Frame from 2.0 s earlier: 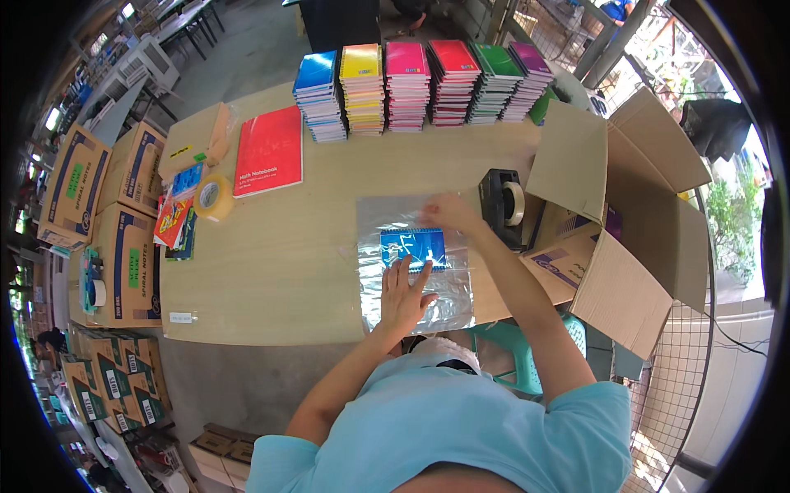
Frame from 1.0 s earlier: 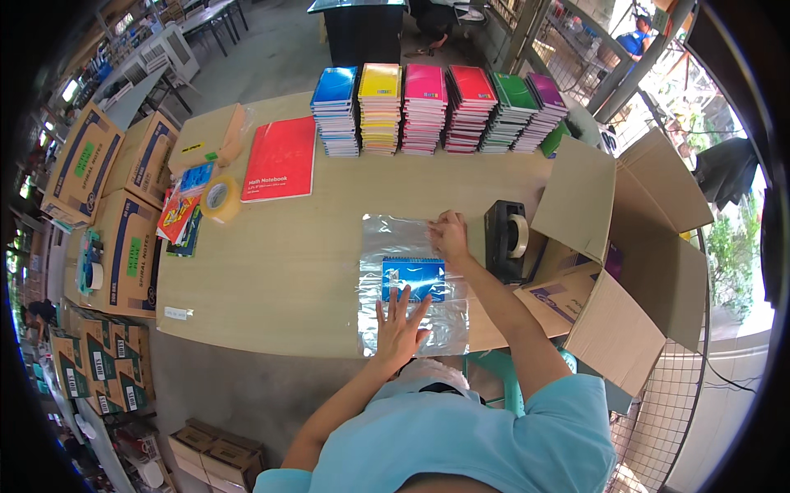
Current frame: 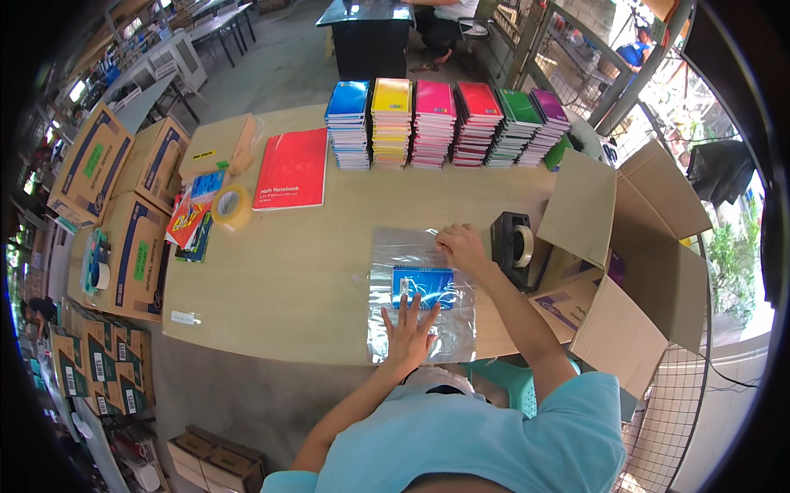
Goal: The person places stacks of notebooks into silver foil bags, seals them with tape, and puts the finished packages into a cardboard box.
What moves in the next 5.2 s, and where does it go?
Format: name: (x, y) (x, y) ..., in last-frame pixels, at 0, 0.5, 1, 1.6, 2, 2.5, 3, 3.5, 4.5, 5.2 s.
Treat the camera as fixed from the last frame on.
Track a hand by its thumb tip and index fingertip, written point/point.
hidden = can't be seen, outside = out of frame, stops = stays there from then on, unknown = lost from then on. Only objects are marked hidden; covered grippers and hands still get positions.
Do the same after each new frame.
left hand: (435, 338)/(438, 306) (430, 335)/(435, 304) (428, 335)/(434, 305) (430, 328)/(437, 300) (423, 321)/(431, 303) (422, 311)/(418, 288) (404, 319)/(402, 288) (375, 277)/(351, 253) (403, 312)/(427, 291) (404, 313)/(427, 290)
right hand: (439, 247)/(441, 245) (427, 236)/(427, 236) (423, 256)/(412, 245) (422, 262)/(412, 256) (421, 282)/(414, 277) (416, 289)/(413, 284) (416, 306)/(416, 285) (418, 308)/(417, 283) (521, 278)/(522, 279) (444, 279)/(445, 282)

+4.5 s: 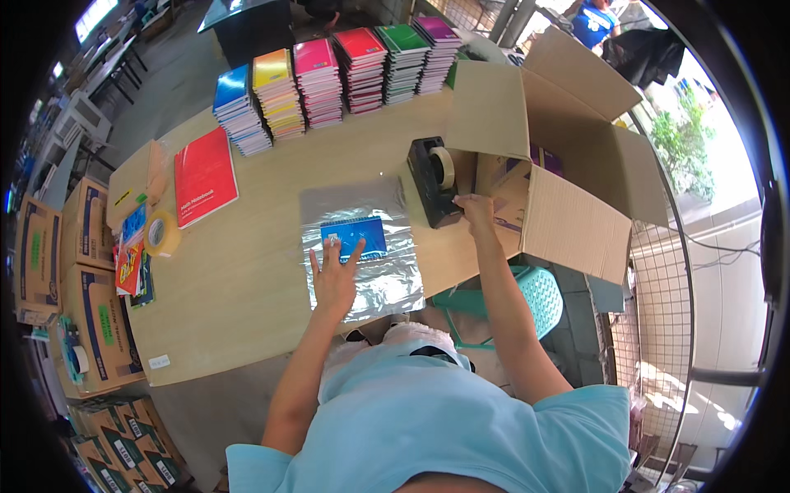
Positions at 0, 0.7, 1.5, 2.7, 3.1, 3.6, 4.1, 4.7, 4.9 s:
plastic-wrapped bundle of spiral notebooks: (353, 239) (352, 242) (328, 245) (371, 259) (366, 253) (366, 251) (362, 242) stops
left hand: (344, 271)/(360, 242) (347, 272)/(359, 241) (322, 257)/(331, 258) (364, 274)/(341, 247) (361, 284)/(364, 254) (351, 294)/(366, 266) (357, 285)/(371, 266) (353, 288)/(381, 261) (355, 284)/(381, 261)
right hand: (453, 201)/(455, 201) (369, 224)/(372, 227) (336, 257)/(320, 221) (396, 258)/(379, 231) (392, 252)/(391, 247) (388, 249)/(389, 248) (380, 258)/(378, 253) (383, 261)/(382, 248) (385, 264)/(374, 254)

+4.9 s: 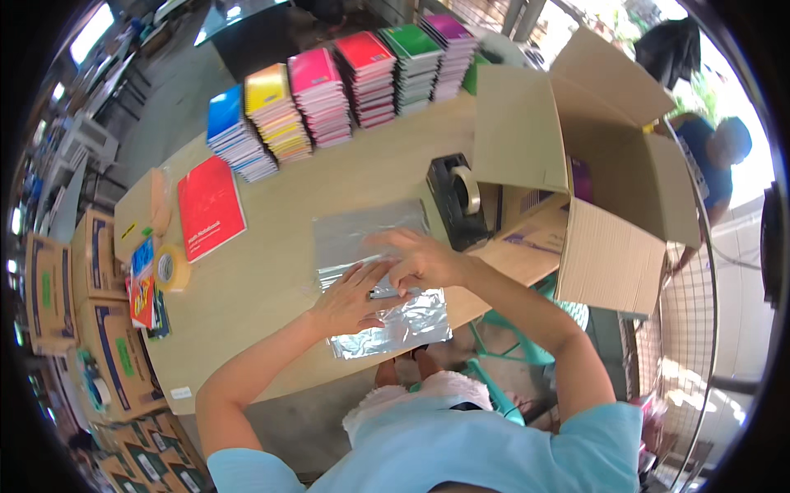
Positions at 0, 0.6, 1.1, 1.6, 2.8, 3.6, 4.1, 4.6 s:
plastic-wrapped bundle of spiral notebooks: (388, 281) (389, 286) (393, 289) (387, 282) (396, 282) (394, 283) (398, 285) (402, 298)
left hand: (378, 323)/(405, 300) (402, 306)/(390, 283) (399, 312)/(391, 280) (368, 333)/(396, 286) (400, 298)/(392, 290) (393, 288)/(391, 283) (394, 291)/(393, 289) (402, 292)/(399, 291)
right hand: (410, 303)/(397, 294) (402, 284)/(394, 216) (410, 279)/(406, 223) (426, 274)/(419, 269) (404, 280)/(412, 217) (443, 268)/(441, 258) (480, 238)/(478, 247) (422, 282)/(420, 299)

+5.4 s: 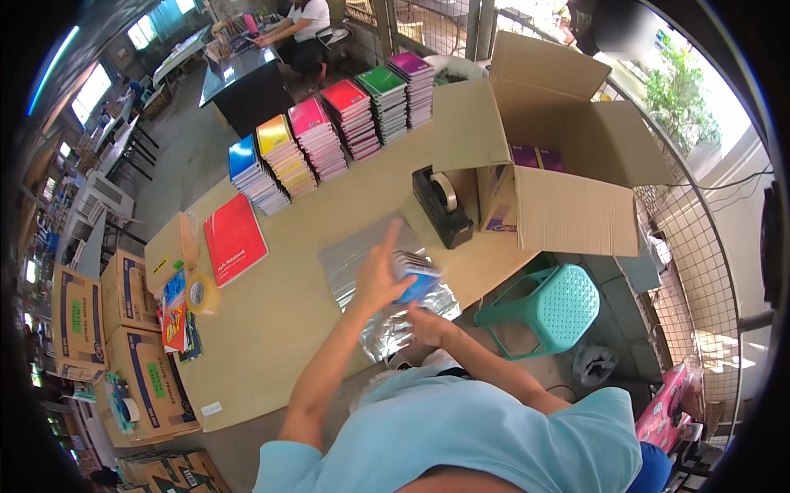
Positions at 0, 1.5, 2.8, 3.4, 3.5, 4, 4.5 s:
plastic-wrapped bundle of spiral notebooks: (411, 279) (392, 285) (394, 271) (398, 277) (394, 279) (394, 274) (399, 274)
left hand: (413, 279)/(390, 225) (397, 304)/(387, 288) (406, 299)/(403, 269) (401, 290)/(394, 288) (398, 289)/(390, 288) (399, 277)/(370, 263) (396, 277)/(394, 270)
right hand: (412, 302)/(394, 307) (407, 259)/(413, 248) (396, 278)/(389, 229) (399, 256)/(395, 228) (418, 200)/(409, 187) (401, 276)/(397, 272) (449, 242)/(451, 229)

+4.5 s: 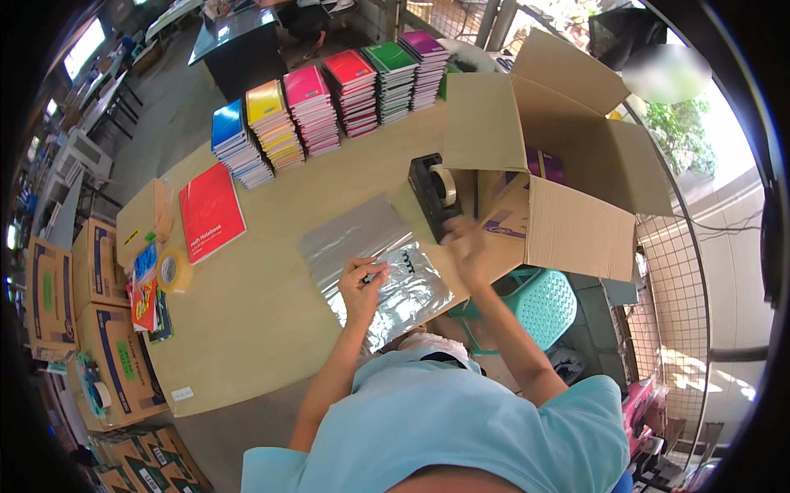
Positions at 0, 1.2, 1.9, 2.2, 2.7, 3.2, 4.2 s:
plastic-wrapped bundle of spiral notebooks: (389, 270) (396, 275) (393, 275) (422, 285) (613, 153) (565, 208) hidden
left hand: (385, 272)/(384, 264) (396, 286)/(390, 261) (386, 283)/(375, 237) (401, 337)/(408, 317) (374, 332)/(358, 283) (378, 340)/(358, 288) (384, 324)/(374, 281)
right hand: (445, 241)/(449, 227) (404, 279)/(409, 293) (407, 281)/(420, 276) (451, 284)/(424, 279) (616, 161)/(633, 144) (570, 201)/(570, 203) (520, 93)/(529, 89)

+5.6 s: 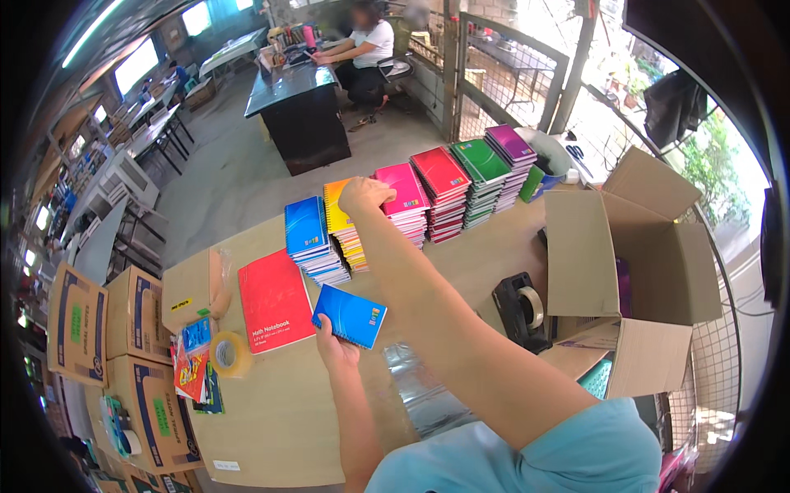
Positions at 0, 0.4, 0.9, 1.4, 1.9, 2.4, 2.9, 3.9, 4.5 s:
blue spiral notebook: (349, 317) (361, 297) (385, 303) (394, 304) (393, 299) (412, 295) (410, 294) (418, 294) hidden
yellow spiral notebook: (344, 203) (338, 197) (369, 292) (383, 294) (383, 290) (415, 280) (410, 277) (416, 267) (422, 286)
pink spiral notebook: (400, 189) (400, 189) (400, 189) (391, 192) (395, 195) (395, 285) (391, 284) (406, 278) (401, 294)
red spiral notebook: (439, 171) (439, 171) (439, 171) (439, 171) (439, 171) (440, 172) (404, 198) (410, 284) (406, 300)
green spiral notebook: (480, 160) (480, 160) (480, 160) (480, 160) (480, 160) (480, 160) (480, 160) (403, 275) (407, 305)
left hand: (319, 314)/(327, 302) (324, 293)/(336, 276) (361, 292)/(361, 278) (382, 298)/(363, 277) (363, 286)/(362, 270) (388, 281)/(389, 272) (372, 284)/(379, 269) (401, 278)/(406, 266) (407, 309)/(395, 290)
right hand: (351, 199)/(365, 193) (338, 192)/(360, 175) (482, 149)/(487, 148) (398, 185)/(409, 179) (402, 196)/(413, 199) (447, 164)/(457, 151) (410, 201)/(430, 181) (433, 307)/(423, 282) (511, 149)/(523, 140)

